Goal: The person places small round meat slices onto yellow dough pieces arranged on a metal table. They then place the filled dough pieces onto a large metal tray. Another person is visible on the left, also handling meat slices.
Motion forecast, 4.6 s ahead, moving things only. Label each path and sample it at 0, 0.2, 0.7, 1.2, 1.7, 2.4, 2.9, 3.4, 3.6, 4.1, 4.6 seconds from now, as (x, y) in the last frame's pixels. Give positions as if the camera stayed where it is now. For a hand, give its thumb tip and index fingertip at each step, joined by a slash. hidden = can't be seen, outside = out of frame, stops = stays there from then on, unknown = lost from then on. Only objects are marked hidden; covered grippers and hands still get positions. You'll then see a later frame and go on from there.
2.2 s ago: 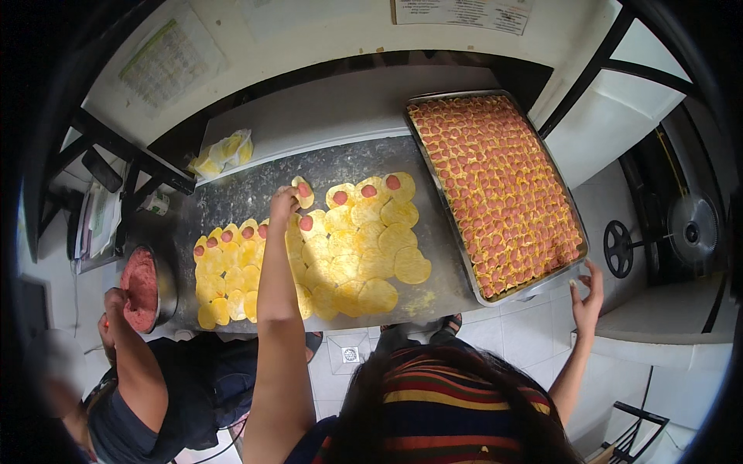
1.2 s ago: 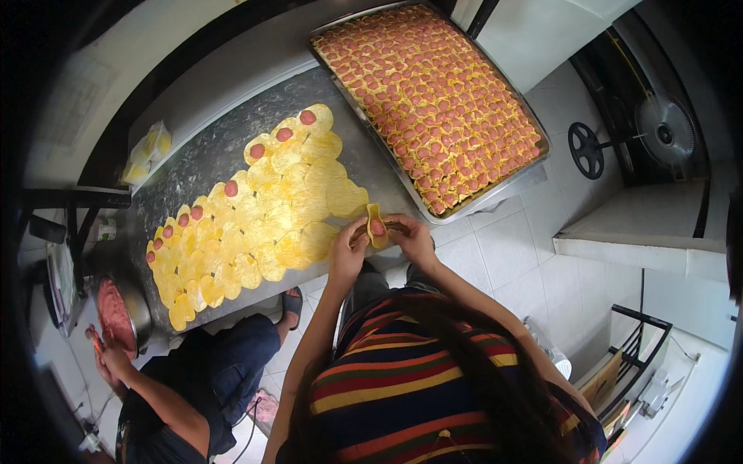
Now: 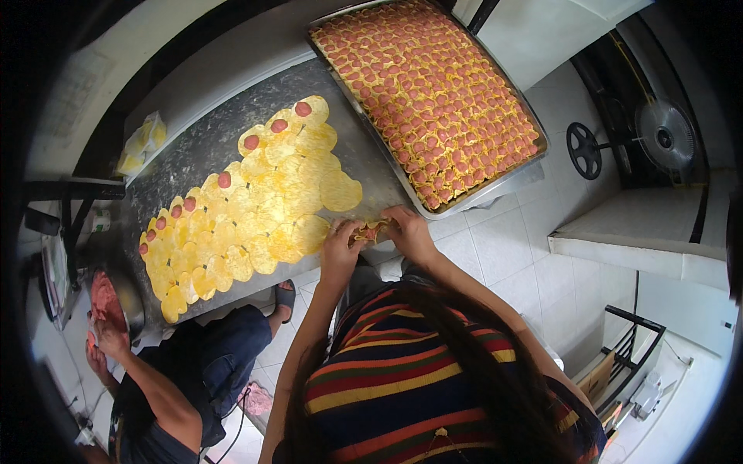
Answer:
yellow dough wrapper with pink meat filling: (369, 231) (370, 230) (369, 230) (368, 226) (364, 227) (365, 228) (365, 225) (362, 224) (363, 225) (359, 226) (356, 224)
left hand: (363, 239)/(359, 223) (364, 239)/(359, 227) (363, 243)/(359, 220) (361, 238)/(359, 222) (358, 239)/(355, 220) (359, 237)/(356, 217) (359, 237)/(356, 216) (353, 233)/(353, 213) (353, 235)/(352, 216) (351, 231)/(350, 216) (341, 236)/(336, 220)
right hand: (389, 231)/(383, 216) (384, 235)/(377, 218) (381, 227)/(371, 218) (380, 225)/(371, 212) (375, 230)/(367, 215) (376, 231)/(368, 215) (376, 229)/(368, 214) (371, 229)/(367, 219) (370, 229)/(364, 219) (368, 228)/(362, 219) (366, 233)/(357, 219)

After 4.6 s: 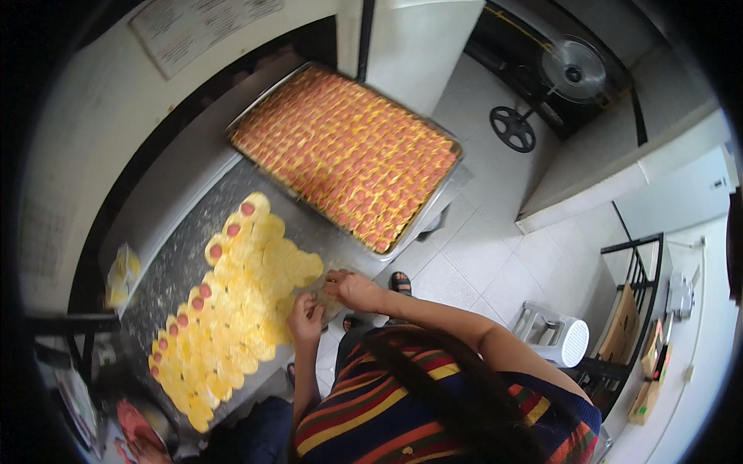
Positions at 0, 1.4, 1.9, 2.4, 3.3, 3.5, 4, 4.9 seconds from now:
yellow dough wrapper with pink meat filling: (329, 290) (449, 150) (450, 147) (445, 150) (449, 150) (446, 152) (445, 151) (452, 156)
left hand: (321, 305)/(311, 293) (353, 300)/(344, 291) (352, 299)/(344, 291) (348, 302)/(340, 293) (353, 303)/(342, 292) (354, 303)/(344, 294) (353, 305)/(343, 296) (345, 304)/(335, 296)
right hand: (340, 295)/(328, 285) (458, 157)/(448, 155) (462, 151)/(448, 151) (456, 157)/(448, 158) (458, 160)/(446, 153) (455, 160)/(445, 155) (453, 157)/(448, 156) (473, 164)/(459, 159)

